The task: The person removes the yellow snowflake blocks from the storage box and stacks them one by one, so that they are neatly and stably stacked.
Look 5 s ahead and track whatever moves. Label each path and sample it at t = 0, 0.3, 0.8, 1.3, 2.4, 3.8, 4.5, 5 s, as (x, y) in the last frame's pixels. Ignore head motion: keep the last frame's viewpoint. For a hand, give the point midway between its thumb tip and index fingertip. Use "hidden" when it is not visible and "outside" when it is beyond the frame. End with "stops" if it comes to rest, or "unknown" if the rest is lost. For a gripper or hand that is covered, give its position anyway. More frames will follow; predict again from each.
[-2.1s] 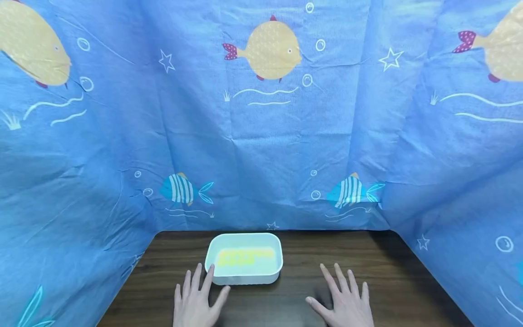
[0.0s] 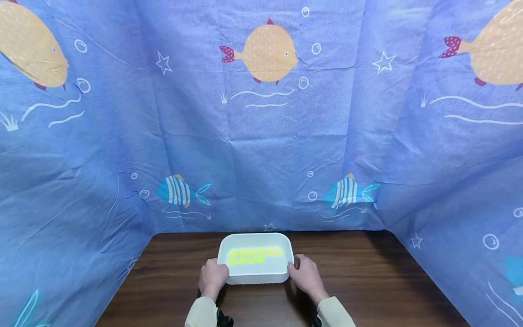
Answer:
yellow snowflake block: (260, 261) (260, 261) (260, 261) (257, 260) (262, 262) (338, 261) (337, 262) (335, 264)
right hand: (292, 263) (284, 255) (264, 256) (261, 264) (268, 263) (343, 263) stops

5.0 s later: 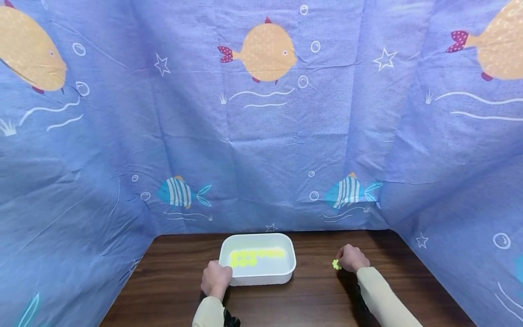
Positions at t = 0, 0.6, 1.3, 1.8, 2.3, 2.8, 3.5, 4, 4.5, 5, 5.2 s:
yellow snowflake block: (253, 263) (253, 263) (253, 263) (253, 263) (253, 263) (253, 263) (252, 262) (257, 262) (261, 242) (312, 230) (325, 237)
right hand: (342, 264) (341, 264) (337, 266) (333, 263) (289, 239) (258, 256) (256, 265) (260, 265) (263, 244) (316, 231) (330, 238)

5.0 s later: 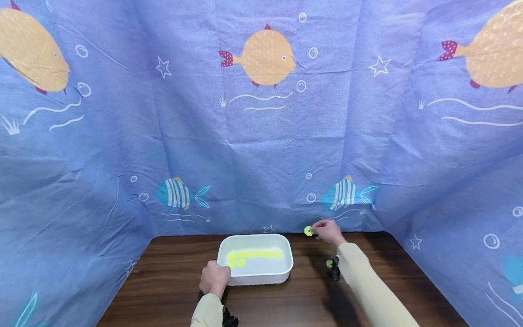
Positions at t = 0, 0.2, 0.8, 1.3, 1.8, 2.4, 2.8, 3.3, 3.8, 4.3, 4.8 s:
yellow snowflake block: (309, 231) (322, 238) (332, 259) (331, 261) stops
right hand: (313, 232) (327, 239) (338, 260) (338, 263) (338, 264) (337, 263) (337, 266) (338, 267) (338, 266) (334, 259) (294, 241)

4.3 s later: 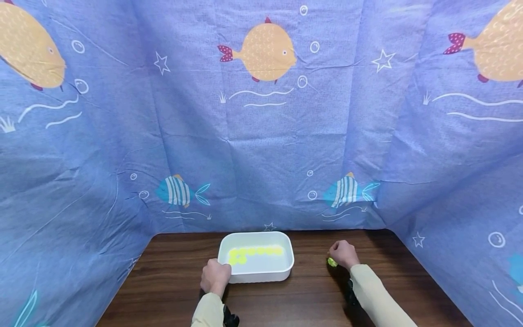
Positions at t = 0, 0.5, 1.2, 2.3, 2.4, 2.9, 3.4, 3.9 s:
yellow snowflake block: (270, 251) (270, 251) hidden (267, 260) (267, 262) (279, 238) (326, 243) (331, 254)
right hand: (335, 257) (295, 239) (273, 261) (271, 260) (270, 260) (281, 238) (329, 243) (336, 254)

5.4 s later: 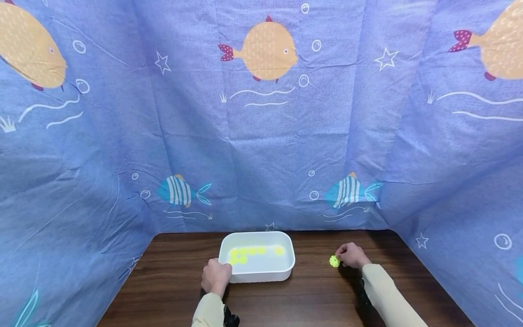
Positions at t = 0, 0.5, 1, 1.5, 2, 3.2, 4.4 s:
right hand: (341, 261) (340, 262) (337, 263) (334, 264) (335, 265) (288, 238) (275, 259)

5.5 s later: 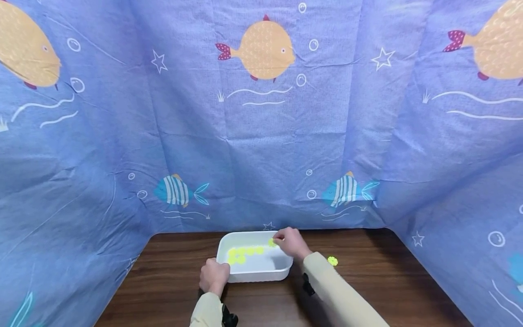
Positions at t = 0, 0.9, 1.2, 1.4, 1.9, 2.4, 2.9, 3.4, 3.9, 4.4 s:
yellow snowflake block: (273, 243) (333, 252) (332, 257) stops
right hand: (274, 243) (337, 252) (338, 257) (337, 258) (339, 259) stops

